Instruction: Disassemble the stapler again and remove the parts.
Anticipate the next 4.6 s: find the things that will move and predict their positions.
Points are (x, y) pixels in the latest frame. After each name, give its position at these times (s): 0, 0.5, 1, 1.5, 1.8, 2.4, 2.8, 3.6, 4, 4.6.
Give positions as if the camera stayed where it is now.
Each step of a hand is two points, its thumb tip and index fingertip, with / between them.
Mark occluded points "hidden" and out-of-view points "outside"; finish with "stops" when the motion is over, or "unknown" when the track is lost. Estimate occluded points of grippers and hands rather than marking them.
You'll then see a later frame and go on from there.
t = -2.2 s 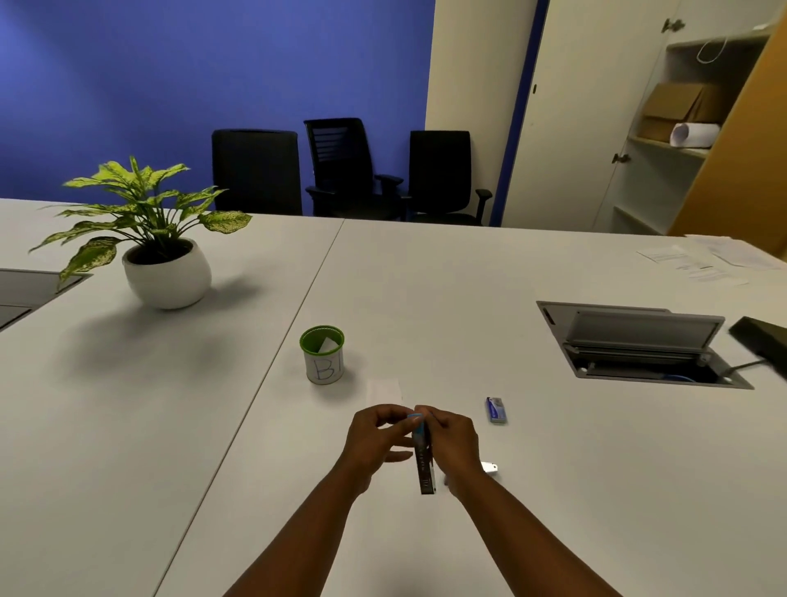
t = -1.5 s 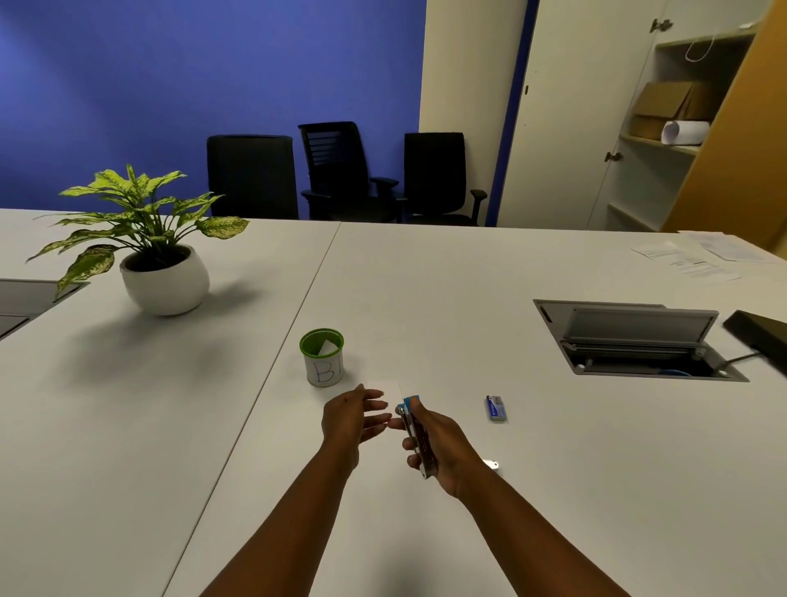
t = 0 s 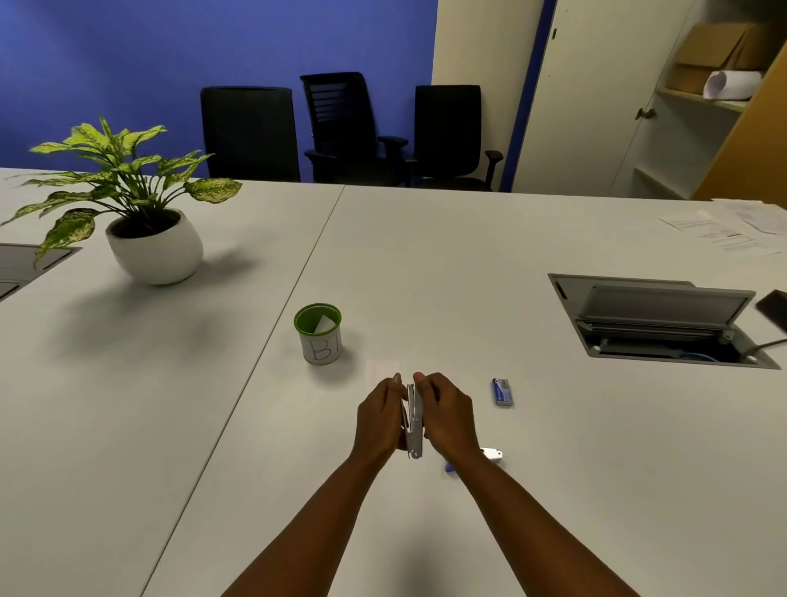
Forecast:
metal stapler with light blue tips: (413, 420) (409, 413) (381, 408) (383, 413) (399, 428) (407, 448) (415, 464) (410, 456) (405, 444) (395, 430)
left hand: (395, 374)/(409, 398) (366, 370)/(392, 386) (335, 361)/(363, 371) (337, 363)/(357, 373) (360, 366)/(383, 375) (364, 379)/(385, 389) (375, 394)/(394, 401) (364, 398)/(389, 406) (365, 397)/(390, 406) (371, 371)/(390, 384)
right hand: (418, 372)/(416, 394) (436, 360)/(431, 374) (410, 399)/(416, 391) (408, 428)/(407, 407) (385, 392)/(371, 361) (383, 407)/(375, 388) (392, 410)/(391, 412) (392, 420)/(398, 423) (397, 419)/(396, 418) (405, 445)/(390, 421)

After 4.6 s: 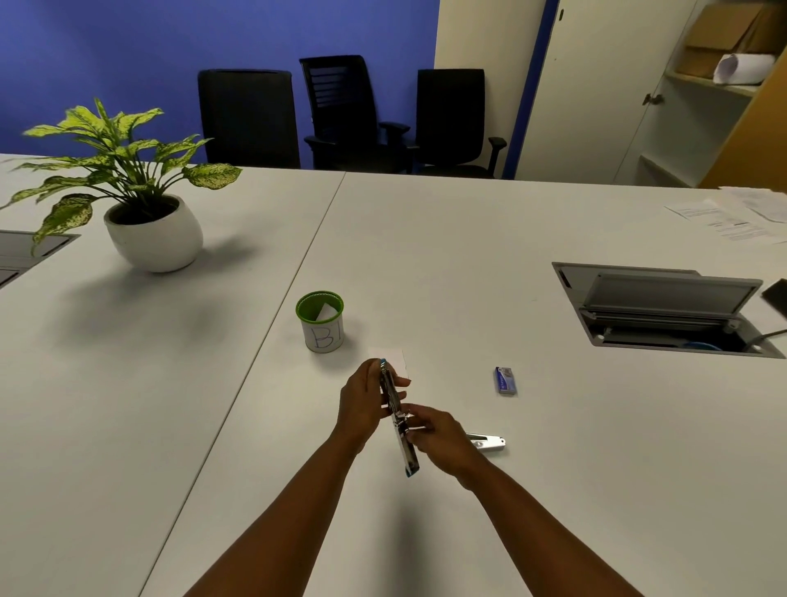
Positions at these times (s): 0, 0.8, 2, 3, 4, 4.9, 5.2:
metal stapler with light blue tips: (398, 418) (412, 435) (389, 426) (397, 432) stops
small metal stapler part: hidden hidden (406, 464) (399, 472) (405, 466) (398, 462) (383, 395)
left hand: (375, 360)/(394, 372) (374, 436)/(382, 439) (358, 421)/(355, 421) (324, 431)/(332, 424) (355, 436)/(367, 434) (369, 434)/(378, 425) (351, 401)/(360, 397)
right hand: (409, 434)/(393, 409) (430, 440)/(418, 430) (406, 432)/(402, 419) (404, 500)/(400, 488) (401, 437)/(402, 438) (401, 455)/(396, 458) (388, 400)/(384, 396)

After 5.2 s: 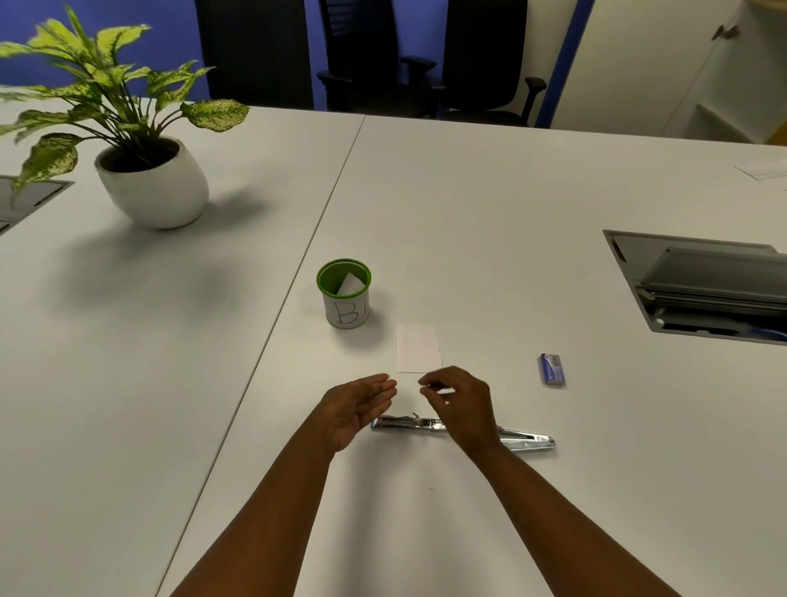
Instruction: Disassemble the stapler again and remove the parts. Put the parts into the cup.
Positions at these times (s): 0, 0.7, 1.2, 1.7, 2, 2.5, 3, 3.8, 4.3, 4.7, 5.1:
small metal stapler part: (421, 385) (355, 269) hidden hidden hidden hidden hidden hidden hidden hidden hidden
tiny loose staple: (432, 489) (432, 489) (432, 489) hidden hidden hidden (432, 490) (435, 486) (425, 441) (379, 295) (350, 279)
left hand: (381, 388)/(390, 381) (326, 279)/(328, 267) (334, 279)/(341, 263) (321, 334)/(327, 309) (329, 359)/(339, 336) (334, 365)/(344, 343) (360, 416)/(342, 378) (359, 415)/(343, 378) (359, 417)/(345, 382) (357, 403)/(334, 368) (357, 402)/(334, 368)
right hand: (424, 389)/(420, 384) (361, 274)/(356, 269) (383, 285)/(379, 282) (431, 482)/(422, 470) (430, 484)/(424, 479) (437, 483)/(431, 482) (434, 481)/(434, 481) (436, 478)/(431, 471) (430, 441)/(427, 443) (381, 292)/(379, 295) (356, 276)/(352, 278)

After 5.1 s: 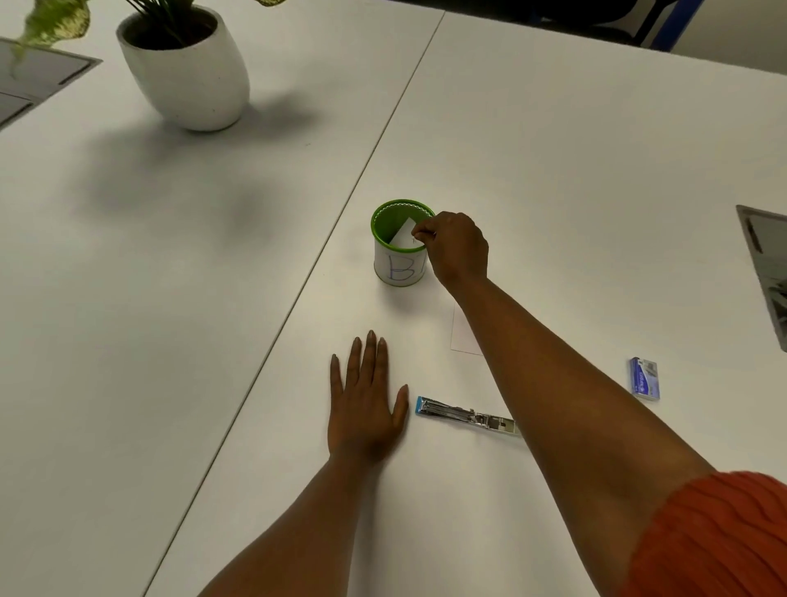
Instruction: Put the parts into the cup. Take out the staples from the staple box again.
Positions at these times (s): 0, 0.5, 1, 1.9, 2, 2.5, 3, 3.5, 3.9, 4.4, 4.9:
small blue staple box: (644, 378) (644, 378) (640, 375) (599, 385) (594, 385) (561, 400) (575, 406) (564, 416) (554, 416) stops
left hand: (402, 383)/(379, 336) (397, 385)/(372, 337) (402, 386)/(376, 337) (411, 329)/(416, 310) (474, 343)/(487, 333) (534, 387)/(565, 384) (545, 398)/(570, 392) (543, 382)/(561, 400) (541, 403)/(549, 405) stops
right hand: (422, 229)/(415, 230) (459, 236)/(450, 234) (626, 391)/(657, 384) (618, 412)/(626, 374) (615, 414)/(623, 374) (590, 430)/(597, 377) (608, 425)/(608, 385) (603, 420)/(605, 401) (613, 416)/(612, 404) (618, 414)/(610, 415) (605, 420)/(601, 426)

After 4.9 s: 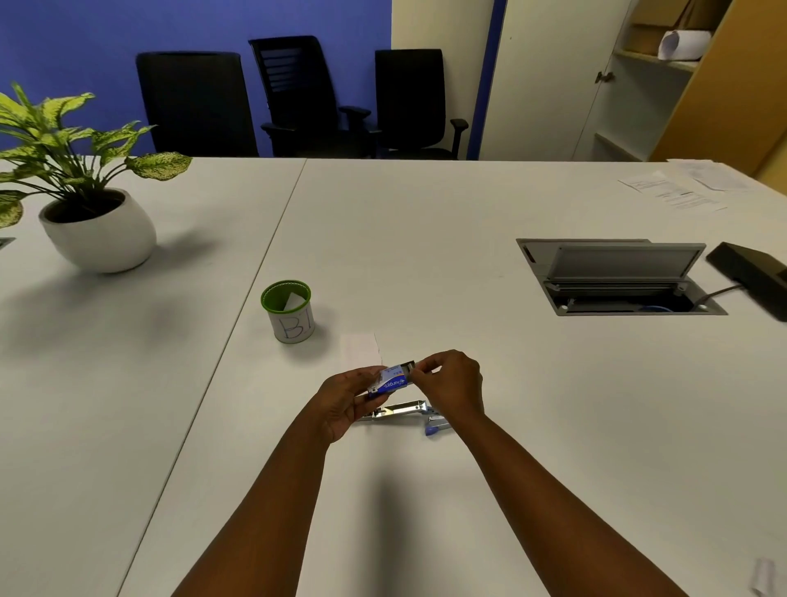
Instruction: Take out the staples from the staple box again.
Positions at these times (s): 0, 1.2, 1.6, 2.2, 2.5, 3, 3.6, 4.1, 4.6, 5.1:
small blue staple box: (391, 379) (395, 381) (398, 381) (399, 381) (398, 379) (372, 371) (348, 381) (368, 384) (385, 388) (393, 390)
short strip of staples: hidden hidden hidden hidden (423, 362) (426, 384) (389, 452) stops
left hand: (380, 373)/(385, 372) (384, 374)/(388, 375) (388, 374)/(392, 374) (394, 375)/(396, 375) (391, 373)/(393, 375) (361, 370)/(363, 370) (337, 381)/(340, 379) (354, 381)/(360, 381) (375, 381)/(379, 382) (386, 382)/(391, 382)
right hand: (415, 368)/(417, 374) (415, 366)/(423, 367) (416, 365)/(428, 371) (427, 362)/(436, 372) (422, 352)/(430, 363) (426, 388)/(426, 383) (396, 454)/(389, 439) (406, 373)/(402, 371) (407, 379)/(411, 375) (411, 381)/(414, 379)

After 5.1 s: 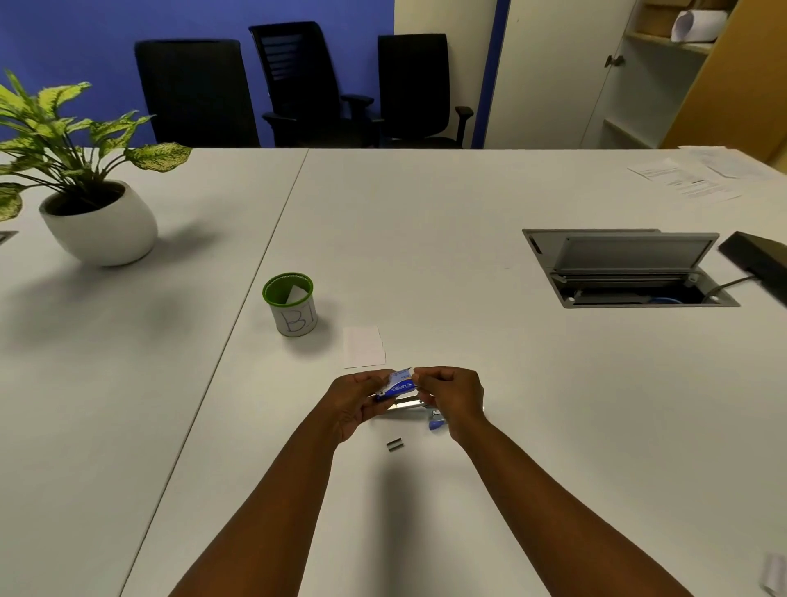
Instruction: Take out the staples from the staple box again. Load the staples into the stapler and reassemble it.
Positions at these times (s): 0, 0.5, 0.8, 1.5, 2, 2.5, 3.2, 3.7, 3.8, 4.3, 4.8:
metal stapler with light blue tips: (396, 404) (396, 404) (396, 404) (396, 404) (396, 404) (396, 404) (396, 404) (374, 403) (374, 404) (370, 399) (370, 382)
small blue staple box: (396, 384) (391, 384) (396, 393) (479, 342) stops
short strip of staples: (395, 444) (395, 444) (395, 444) (395, 444) (395, 444) (395, 444) (383, 435) (394, 439) (393, 440) (399, 404) (401, 371)
left hand: (389, 375)/(394, 376) (387, 375)/(392, 376) (388, 378)/(394, 382) (315, 386)/(305, 365) (316, 386)/(310, 366) (312, 387)/(307, 367) (339, 423)/(327, 393) (333, 421)/(329, 408) (332, 423)/(329, 411) (330, 409)/(327, 400) (330, 381)/(331, 372)
right hand: (415, 374)/(417, 373) (406, 386)/(410, 364) (402, 399)/(403, 378) (471, 349)/(487, 350) (472, 348)/(490, 348) (418, 367)/(418, 365) (388, 437)/(384, 437) (403, 430)/(400, 434) (399, 429)/(399, 435) (398, 406)/(392, 401) (398, 377)/(395, 369)

